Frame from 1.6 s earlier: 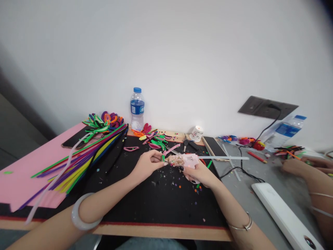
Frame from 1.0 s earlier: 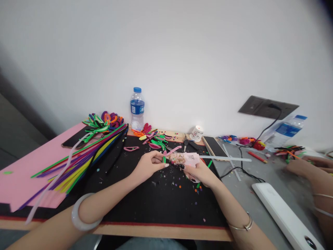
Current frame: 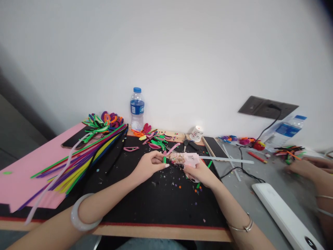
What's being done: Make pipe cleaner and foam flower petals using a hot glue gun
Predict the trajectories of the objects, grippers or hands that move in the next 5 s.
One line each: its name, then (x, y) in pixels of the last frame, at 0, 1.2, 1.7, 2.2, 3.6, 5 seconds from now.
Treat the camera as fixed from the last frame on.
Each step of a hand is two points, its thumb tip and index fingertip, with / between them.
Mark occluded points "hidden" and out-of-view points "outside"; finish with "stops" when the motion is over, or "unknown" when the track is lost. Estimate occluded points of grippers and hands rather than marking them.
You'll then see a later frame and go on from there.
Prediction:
pink hot glue gun: (187, 159) (201, 149) (237, 146) hidden (242, 162) (242, 162)
green and pink pipe cleaner petal: (165, 158) (164, 157) (165, 157) (166, 159) (168, 164) (167, 162)
right hand: (183, 167)/(184, 168) (194, 154)/(195, 157) (232, 151)/(236, 152) unknown

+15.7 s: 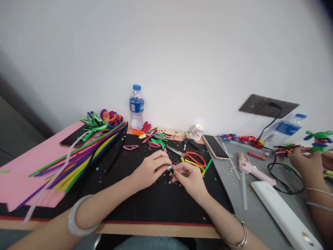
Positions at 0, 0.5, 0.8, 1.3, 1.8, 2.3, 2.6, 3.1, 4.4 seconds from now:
green and pink pipe cleaner petal: (172, 169) (172, 169) (172, 169) (172, 168) (172, 168) (172, 166) (173, 166) (174, 167) (169, 162)
left hand: (167, 165)/(172, 167) (166, 165)/(172, 166) (166, 165)/(171, 167) (166, 164)/(172, 166) (166, 164)/(171, 166) (167, 167)/(173, 160) (167, 169)/(176, 163) (168, 168)/(174, 166) (168, 165)/(170, 163)
right hand: (172, 170)/(173, 172) (172, 170)/(173, 171) (172, 171)/(173, 172) (173, 169)/(174, 170) (172, 170)/(174, 172) (174, 169)/(176, 170) (174, 169)/(177, 170) (173, 169)/(176, 170) (178, 165)/(177, 162)

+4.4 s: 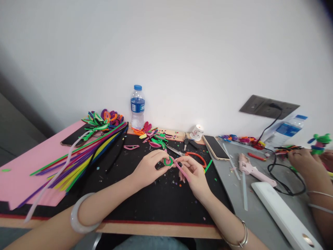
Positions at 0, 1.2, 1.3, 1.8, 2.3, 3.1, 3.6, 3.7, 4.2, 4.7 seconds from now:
pink hot glue gun: (252, 169) (252, 169) (252, 169) (252, 169) (252, 169) (252, 169) (250, 158) (250, 156) (249, 150) (205, 162)
green and pink pipe cleaner petal: (170, 162) (171, 165) (172, 165) (173, 167) (173, 168) (172, 165) (172, 162) stops
left hand: (169, 165)/(170, 163) (171, 169)/(170, 167) (171, 170)/(170, 168) (173, 175)/(170, 173) (175, 178)/(172, 177) (173, 174)/(169, 173) (173, 171)/(169, 170) (173, 171)/(169, 170) (173, 172)/(169, 171) (171, 169)/(168, 169)
right hand: (179, 165)/(178, 162) (180, 165)/(181, 163) (180, 164)/(181, 164) (179, 164)/(182, 166) (180, 164)/(183, 165) (189, 163)/(188, 158) unknown

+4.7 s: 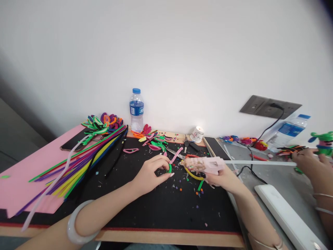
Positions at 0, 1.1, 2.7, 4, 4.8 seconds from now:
pink hot glue gun: (205, 165) (197, 168) stops
right hand: (203, 177)/(196, 166) (194, 179)/(189, 170) stops

